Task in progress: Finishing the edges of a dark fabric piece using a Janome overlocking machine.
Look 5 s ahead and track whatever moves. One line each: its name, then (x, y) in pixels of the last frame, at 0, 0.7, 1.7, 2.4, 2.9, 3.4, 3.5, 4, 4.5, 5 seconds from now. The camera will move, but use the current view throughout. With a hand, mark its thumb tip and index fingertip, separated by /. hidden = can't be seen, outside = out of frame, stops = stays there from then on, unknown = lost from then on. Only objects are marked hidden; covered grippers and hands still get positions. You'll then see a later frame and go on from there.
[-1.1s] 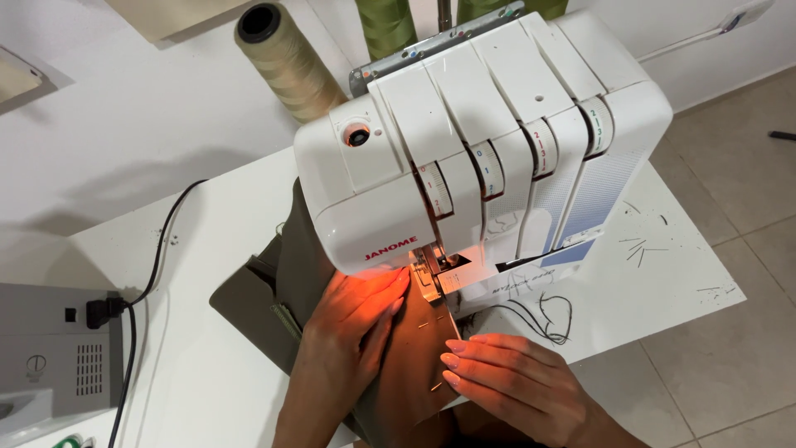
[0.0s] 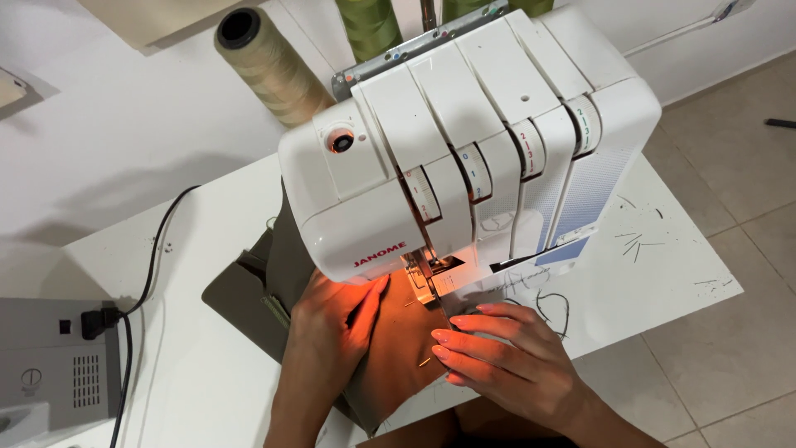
dark olive fabric piece: (321, 314) (299, 296) (273, 281) (269, 277) (271, 270) (273, 269) (273, 270) (266, 263) (257, 252) (226, 257)
left hand: (373, 289)/(372, 307) (344, 297)/(345, 306) (386, 336)/(399, 312) (393, 359)/(417, 320) (389, 341)/(410, 305) (381, 321)/(406, 290) (381, 316)/(405, 286) (375, 304)/(395, 274) (357, 291)/(340, 317) (338, 221)/(328, 198)
right hand: (450, 371)/(440, 351) (460, 374)/(438, 334) (462, 356)/(441, 324) (456, 344)/(440, 310) (500, 350)/(496, 327) (512, 348)/(502, 336) stops

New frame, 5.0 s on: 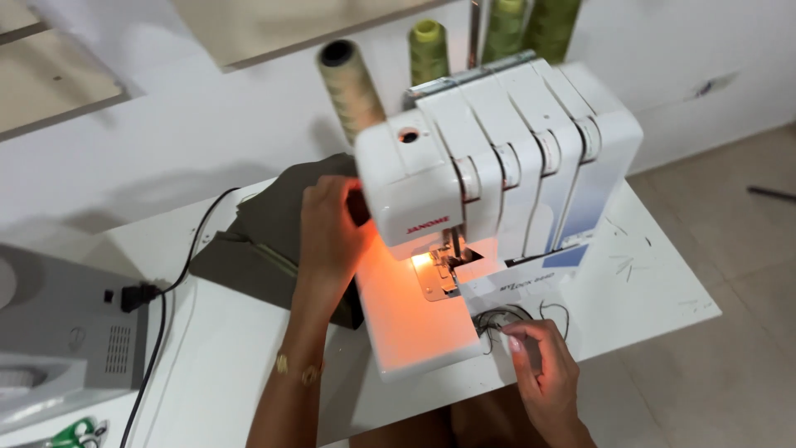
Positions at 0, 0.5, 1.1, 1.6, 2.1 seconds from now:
dark olive fabric piece: (276, 239) (266, 251) (230, 271) (287, 277) hidden
left hand: (374, 218)/(366, 200) (358, 182)/(352, 194) (324, 206)/(321, 212) (345, 331)/(349, 324) unknown
right hand: (517, 340)/(508, 331) (513, 335)/(505, 330) (510, 333)/(501, 327) (397, 319)/(372, 308) (517, 375)/(512, 349)

